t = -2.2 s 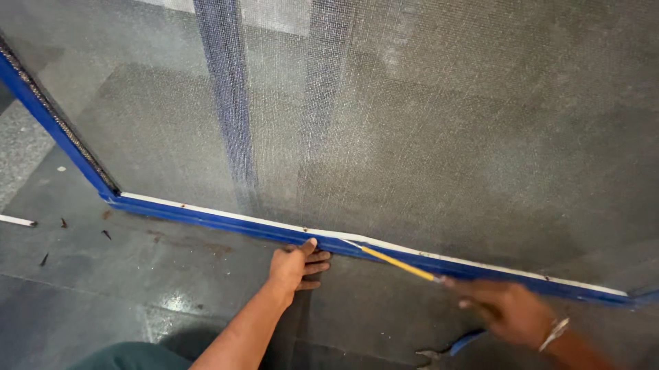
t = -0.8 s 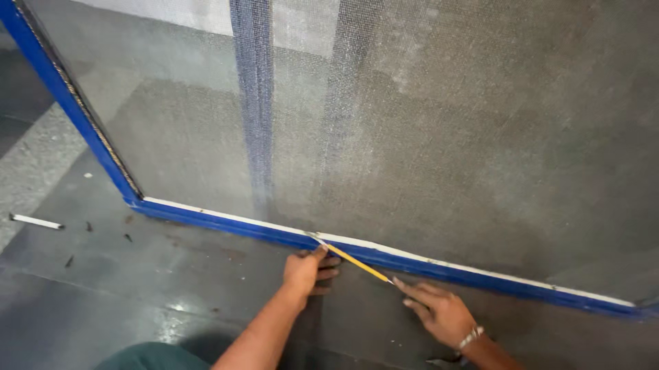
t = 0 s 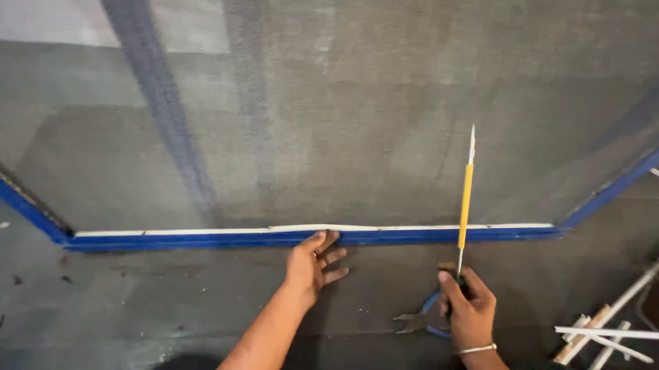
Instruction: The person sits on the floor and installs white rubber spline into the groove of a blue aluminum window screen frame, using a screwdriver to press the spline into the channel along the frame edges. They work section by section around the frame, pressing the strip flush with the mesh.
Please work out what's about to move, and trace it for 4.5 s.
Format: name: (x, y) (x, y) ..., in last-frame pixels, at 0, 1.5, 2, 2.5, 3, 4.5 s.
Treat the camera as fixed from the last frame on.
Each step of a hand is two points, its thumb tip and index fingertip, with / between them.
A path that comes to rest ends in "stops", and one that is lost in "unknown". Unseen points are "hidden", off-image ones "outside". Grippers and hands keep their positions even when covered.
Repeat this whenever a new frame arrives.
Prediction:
screwdriver with green handle and yellow shaft: (463, 226) (599, 221) (597, 248) (393, 275) (275, 249) (262, 243)
blue window screen frame with mesh: (314, 92) (349, 114) (333, 85) stops
left hand: (322, 235)/(328, 229) (293, 256)/(297, 237) (304, 246)/(303, 236) (332, 298)/(329, 277) (201, 260)/(198, 248) (200, 253)/(194, 254)
right hand: (443, 278)/(442, 275) (559, 224)/(575, 217) (584, 229)/(585, 227) (353, 275)/(339, 278) (318, 238)/(313, 239) (402, 243)/(406, 227)

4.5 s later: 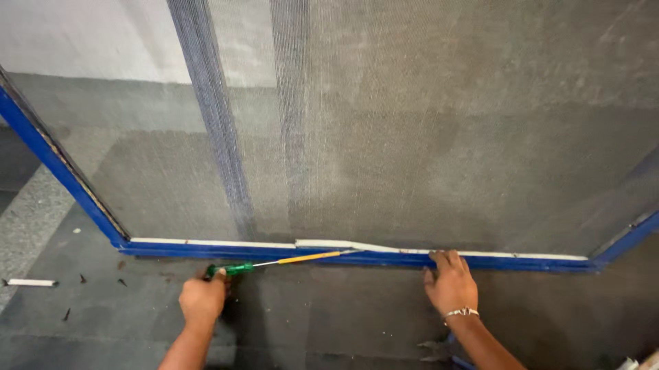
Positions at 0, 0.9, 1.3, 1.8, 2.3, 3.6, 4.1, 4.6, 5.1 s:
screwdriver with green handle and yellow shaft: (284, 261) (297, 251) (298, 248) (356, 223) (228, 264) (305, 291) (306, 250) (309, 254) (312, 255)
blue window screen frame with mesh: (355, 108) (355, 108) (355, 108) (355, 108) (355, 108) (355, 108) (355, 108) (368, 127) (363, 134)
short bent white spline strip: (348, 245) (348, 245) (348, 245) (355, 231) (351, 227) (354, 298) (623, 278) stops
left hand: (225, 267)/(220, 268) (230, 251)/(233, 256) (233, 249)/(234, 249) (319, 193)/(307, 175) (143, 268)/(144, 260) (274, 255)/(269, 246) (258, 245)/(256, 242) (265, 250)/(254, 243) (268, 249)/(251, 249)
right hand: (427, 270)/(431, 254) (425, 274)/(431, 257) (423, 273)/(429, 253) (420, 276)/(428, 254) (396, 260)/(402, 247) (356, 298)/(361, 293) (477, 268)/(486, 263) (554, 261)/(595, 266) (560, 267)/(592, 270)

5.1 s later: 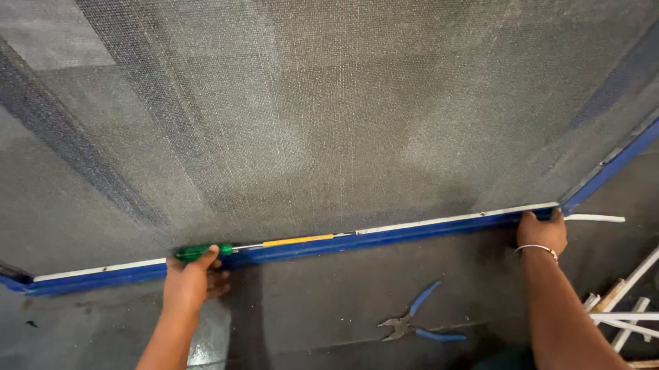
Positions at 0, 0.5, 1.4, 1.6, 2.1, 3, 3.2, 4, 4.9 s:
screwdriver with green handle and yellow shaft: (268, 244) (273, 239) (119, 249) (263, 229) (443, 192) (454, 171) (434, 168) (386, 149) (382, 147)
blue-handled pliers: (412, 324) (412, 324) (412, 324) (483, 316) (491, 278) (595, 228) outside (491, 33) (441, 76)
blue window screen frame with mesh: (299, 98) (285, 92) (232, 52) stops
left hand: (214, 248)/(196, 250) (217, 240)/(198, 255) outside/(8, 257) (173, 183)/(166, 226) (498, 136)/(479, 175) (556, 125)/(519, 137) (521, 130)/(489, 128) (425, 123)/(408, 113) (418, 128)/(399, 124)
right hand: (528, 208)/(560, 206) (526, 208)/(539, 206) (472, 317)/(454, 264) (480, 312)/(462, 282) (482, 287)/(477, 270) (551, 235)/(539, 235) outside (536, 67)/(538, 30) (494, 128)/(495, 105)

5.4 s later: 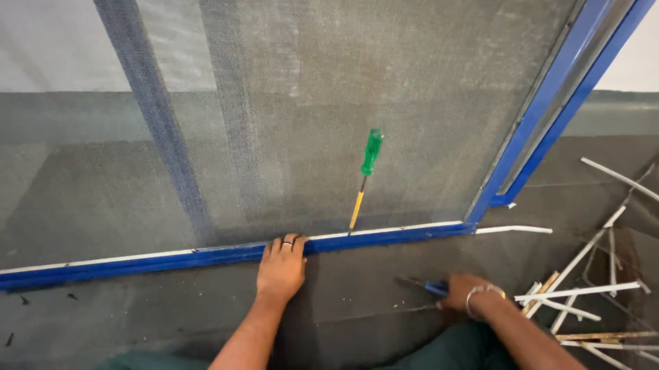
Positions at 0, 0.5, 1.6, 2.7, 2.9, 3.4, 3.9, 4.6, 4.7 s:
screwdriver with green handle and yellow shaft: (364, 185) (353, 186) (418, 267) (414, 224) (414, 222) (418, 239) (418, 235) (411, 236) (412, 235)
left hand: (306, 259)/(304, 236) (313, 249)/(304, 224) (312, 253)/(303, 226) (311, 250)/(304, 224) (312, 250)/(305, 224) (312, 249)/(309, 221) stops
right hand: (437, 293)/(444, 273) (347, 120)/(336, 149) (460, 298)/(450, 272) (457, 227)/(444, 217) (445, 226)/(434, 215) (453, 251)/(441, 236) (460, 246)/(440, 229) (446, 243)/(430, 228) (451, 241)/(429, 226)

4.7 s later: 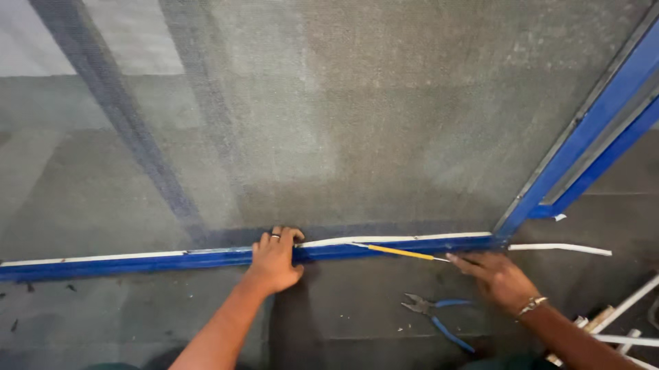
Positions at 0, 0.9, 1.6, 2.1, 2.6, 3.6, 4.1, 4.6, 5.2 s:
screwdriver with green handle and yellow shaft: (427, 257) (419, 254) (420, 247) (397, 253) (402, 263) (397, 260) (394, 248) (390, 252) (378, 251)
left hand: (300, 271)/(299, 236) (297, 265)/(297, 233) (286, 271)/(286, 240) (284, 270)/(286, 240) (288, 267)/(288, 236) (292, 263)/(293, 234) (285, 264)/(288, 236) (285, 264)/(289, 235) (269, 254)/(262, 252)
right hand: (475, 274)/(447, 252) (464, 275)/(440, 255) (495, 274)/(456, 247) (460, 271)/(423, 250) (448, 287)/(424, 264) (442, 277)/(416, 259) (456, 265)/(414, 244) (438, 269)/(407, 248) (427, 270)/(401, 243)

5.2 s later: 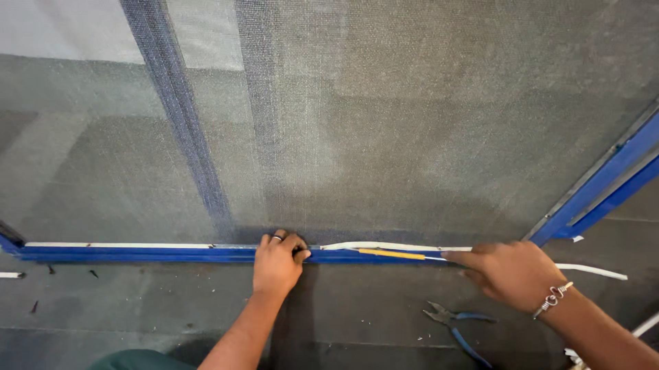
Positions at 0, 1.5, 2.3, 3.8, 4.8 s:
screwdriver with green handle and yellow shaft: (422, 257) (417, 260) (426, 267) (598, 264) (579, 239)
left hand: (308, 251)/(302, 249) (308, 251)/(302, 247) (306, 253)/(302, 248) (328, 249)/(313, 240) (346, 229)/(342, 232)
right hand: (472, 278)/(445, 251) (443, 271)/(431, 251) (456, 284)/(455, 270) (547, 263)/(559, 256) (535, 250)/(559, 240)

